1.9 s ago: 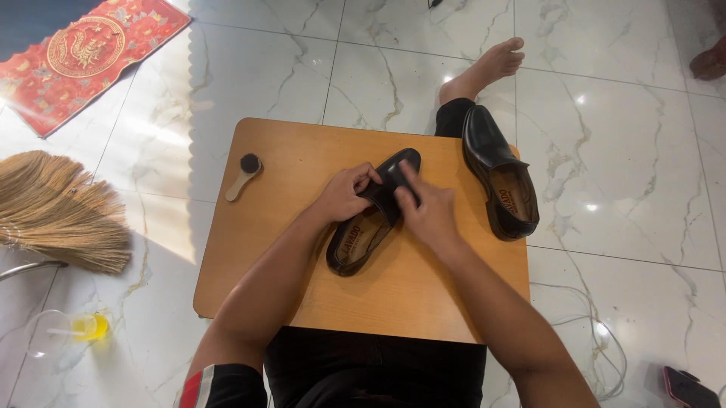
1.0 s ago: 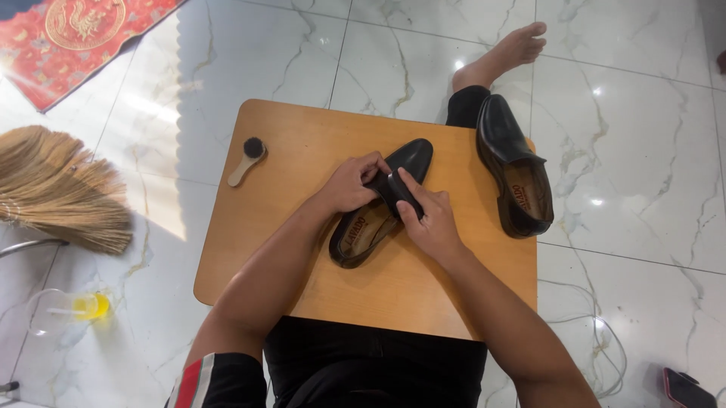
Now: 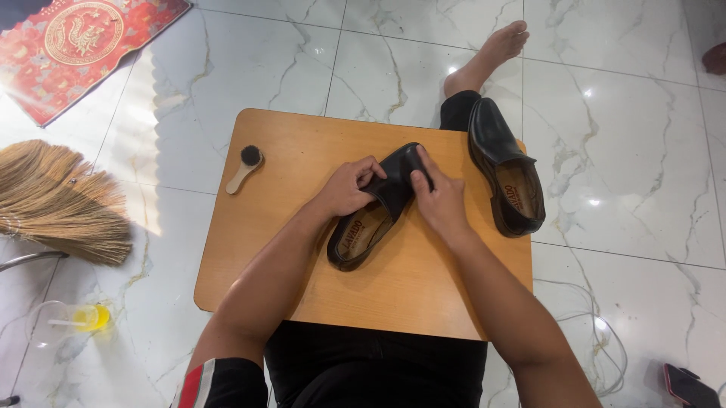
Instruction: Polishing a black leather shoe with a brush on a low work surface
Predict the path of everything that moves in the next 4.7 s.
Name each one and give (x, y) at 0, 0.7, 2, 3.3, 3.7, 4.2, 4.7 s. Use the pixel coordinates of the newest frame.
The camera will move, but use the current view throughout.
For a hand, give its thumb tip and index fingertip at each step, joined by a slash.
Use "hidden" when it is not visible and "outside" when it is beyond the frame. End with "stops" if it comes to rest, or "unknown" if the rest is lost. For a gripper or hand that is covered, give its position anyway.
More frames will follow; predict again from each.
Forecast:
black polishing brush: (417, 171) (415, 176) (410, 179) (400, 196) (411, 184) (420, 171) (395, 199)
right hand: (414, 179)/(413, 154) (410, 189)/(408, 159) (411, 188)/(409, 159) (399, 201)/(395, 171) (409, 192)/(404, 164) (415, 185)/(412, 156) (396, 204)/(394, 173)

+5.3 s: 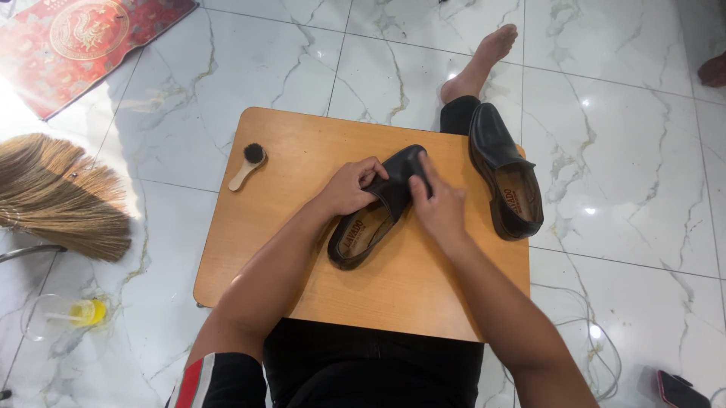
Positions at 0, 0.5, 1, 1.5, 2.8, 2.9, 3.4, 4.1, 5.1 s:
black polishing brush: (417, 175) (398, 191) (395, 199) (418, 175) (398, 196) (399, 199) (419, 178) (420, 174) (394, 202)
right hand: (412, 186)/(414, 157) (400, 198)/(401, 168) (397, 207)/(396, 178) (411, 185)/(410, 158) (396, 200)/(394, 171) (399, 205)/(395, 176) (412, 191)/(410, 163) (414, 181)/(415, 153) (393, 208)/(395, 175)

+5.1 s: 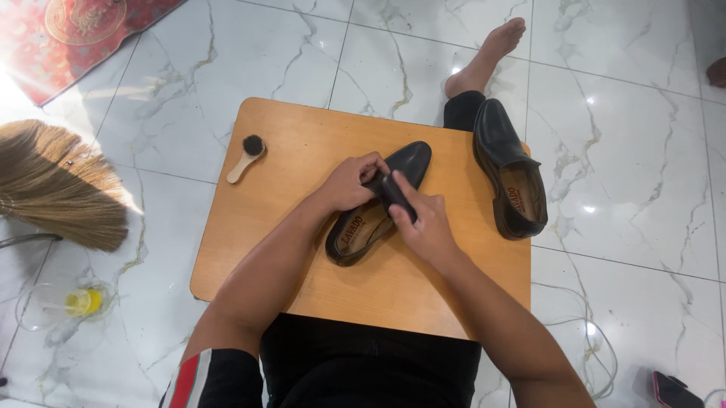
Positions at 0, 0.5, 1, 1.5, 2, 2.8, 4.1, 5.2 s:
black polishing brush: (396, 197) (404, 189) (423, 172) (406, 186) (394, 201) (397, 194) (421, 169) (419, 175)
right hand: (395, 203)/(397, 169) (402, 202)/(403, 169) (411, 185)/(411, 156) (404, 195)/(405, 163) (394, 208)/(395, 174) (396, 205)/(395, 172) (412, 182)/(413, 153) (413, 184)/(414, 156)

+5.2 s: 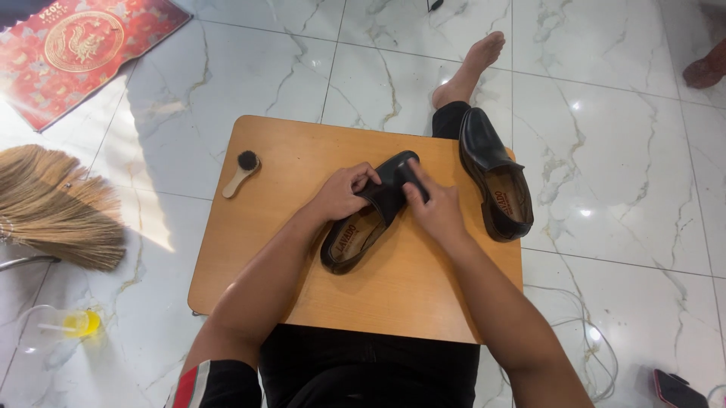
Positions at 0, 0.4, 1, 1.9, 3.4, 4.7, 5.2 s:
black polishing brush: (412, 181) (411, 181) (391, 202) (397, 196) (389, 209) (400, 193) (417, 179)
right hand: (406, 190)/(407, 163) (403, 190)/(403, 162) (388, 208)/(387, 176) (397, 203)/(395, 174) (387, 215)/(386, 183) (397, 203)/(398, 172) (407, 190)/(410, 162)

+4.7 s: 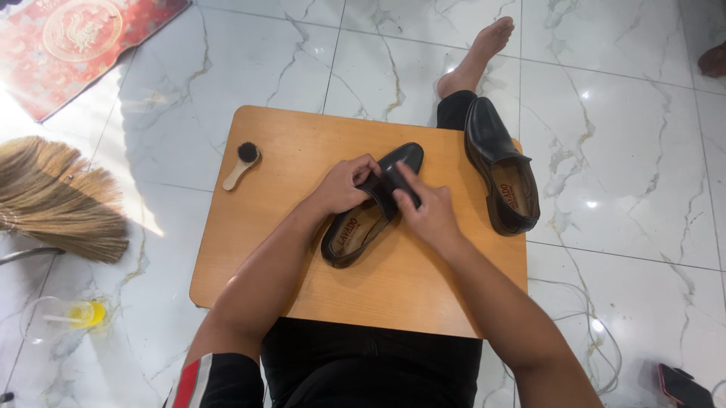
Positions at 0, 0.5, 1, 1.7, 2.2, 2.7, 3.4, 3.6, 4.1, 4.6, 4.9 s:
black polishing brush: (402, 186) (419, 171) (399, 182) (417, 170) (396, 185) (387, 202) (399, 182) (395, 191) (412, 173) (411, 171) (407, 179)
right hand: (399, 195)/(400, 164) (409, 182)/(411, 153) (398, 191)/(400, 161) (408, 182)/(409, 153) (396, 194)/(398, 162) (384, 212)/(383, 177) (396, 195)/(399, 163) (392, 202)/(391, 169) (406, 185)/(406, 155) (406, 184)/(408, 154) (402, 190)/(400, 160)

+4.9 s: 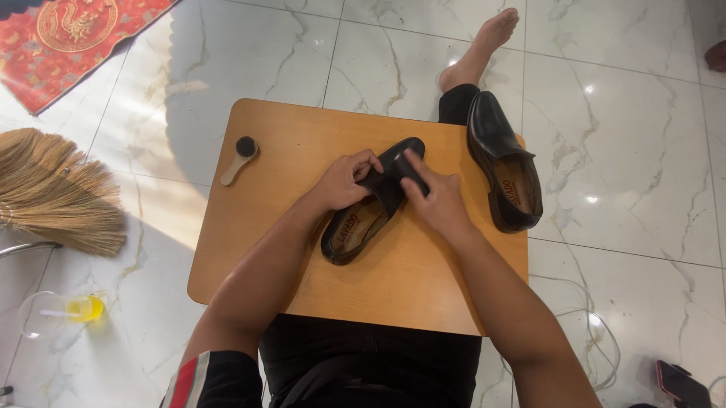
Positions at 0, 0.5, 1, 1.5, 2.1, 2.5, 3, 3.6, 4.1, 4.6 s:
black polishing brush: (410, 173) (414, 163) (397, 187) (388, 198) (415, 168) (413, 165) (396, 186) (407, 178) (409, 167) (392, 189)
right hand: (405, 185)/(403, 154) (406, 177)/(410, 146) (394, 195)/(396, 162) (396, 206)/(387, 172) (414, 178)/(408, 152) (409, 177)/(406, 150) (397, 193)/(393, 164) (406, 188)/(398, 161) (410, 179)/(405, 151) (395, 195)/(391, 164)

